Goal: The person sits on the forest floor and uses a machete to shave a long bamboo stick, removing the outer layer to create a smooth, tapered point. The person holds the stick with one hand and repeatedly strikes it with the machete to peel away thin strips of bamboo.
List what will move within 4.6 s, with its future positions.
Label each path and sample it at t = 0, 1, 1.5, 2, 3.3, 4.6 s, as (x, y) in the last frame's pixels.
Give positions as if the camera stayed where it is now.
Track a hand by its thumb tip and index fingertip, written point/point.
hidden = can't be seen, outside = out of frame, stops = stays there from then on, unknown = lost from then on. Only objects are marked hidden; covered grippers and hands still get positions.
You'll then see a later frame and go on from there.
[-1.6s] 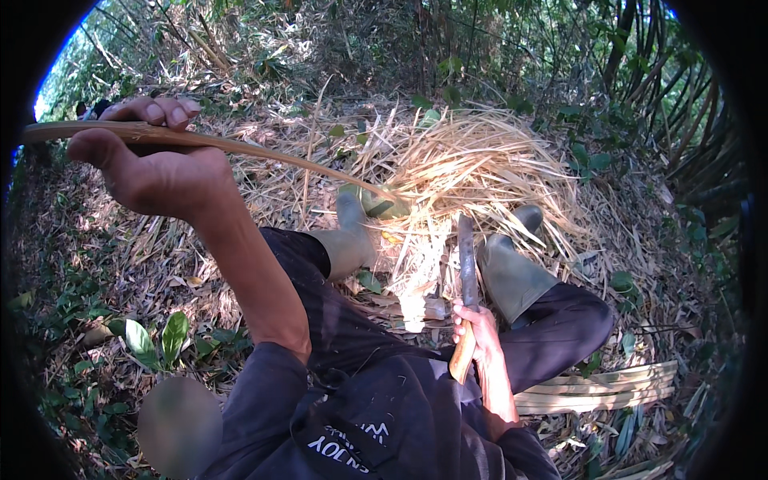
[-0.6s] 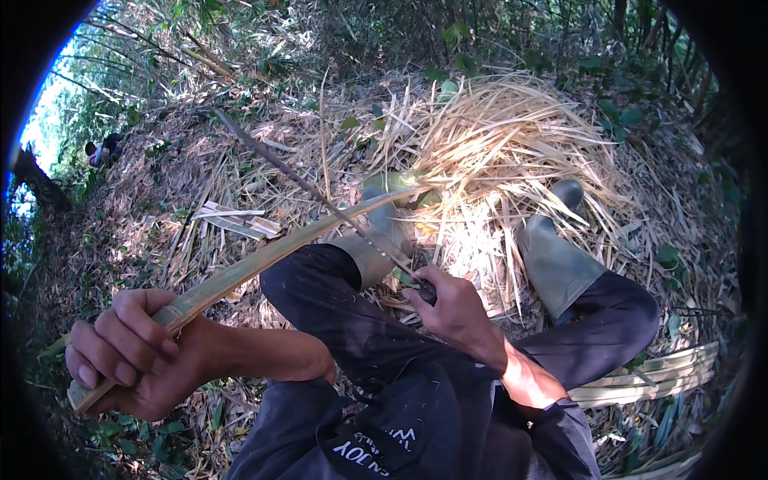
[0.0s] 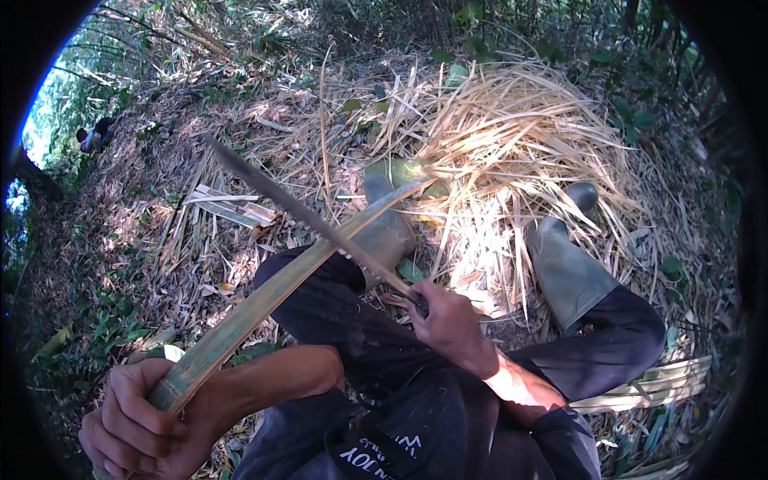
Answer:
long bamboo stick: (288, 280) (316, 234) (317, 233) (317, 232) (282, 231) (307, 217)
machete: (326, 232) (428, 211) (410, 202) (448, 199) (312, 202) (375, 186)
left hand: (112, 477)/(126, 467) (100, 441)/(104, 444) unknown
right hand: (411, 304)/(418, 292) (457, 258)/(460, 255) (464, 255)/(466, 249) (477, 248)/(482, 246) (386, 282)/(397, 266) (421, 250)/(427, 246)

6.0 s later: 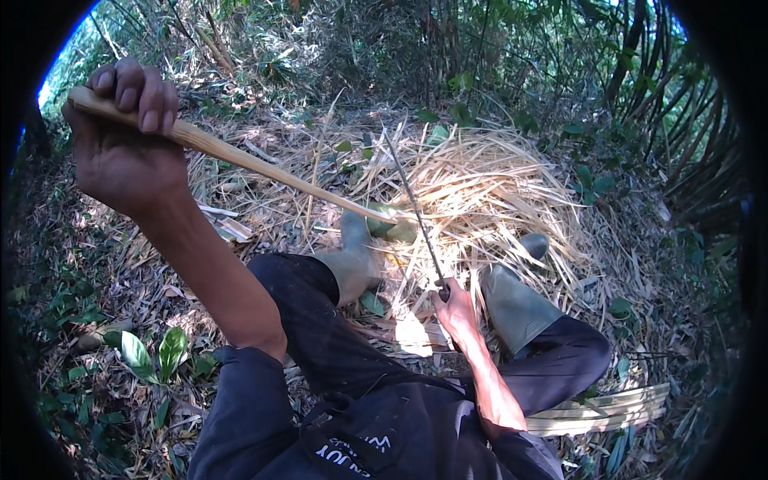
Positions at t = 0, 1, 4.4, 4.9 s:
long bamboo stick: (252, 164) (278, 250) hidden (305, 182)
machete: (418, 216) (325, 241) (346, 199) (404, 243)
left hand: (67, 114)/(105, 97) (41, 329)/(83, 282) unknown
right hand: (433, 293)/(439, 287) (376, 314)/(382, 307) (396, 262)/(398, 262) (422, 290)/(423, 293)

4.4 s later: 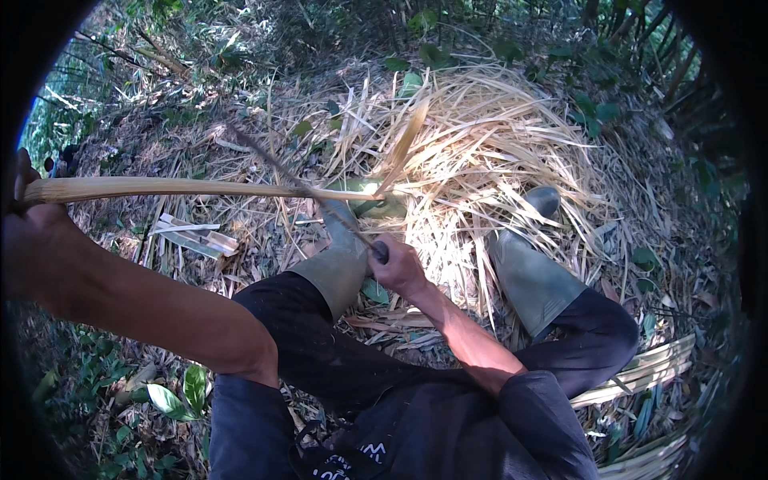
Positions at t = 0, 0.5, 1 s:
long bamboo stick: hidden (215, 253) (222, 320)
machete: (312, 196) (394, 223) (330, 258)
right hand: (385, 255)/(389, 252) (423, 273)/(425, 274) (375, 318)/(382, 305)

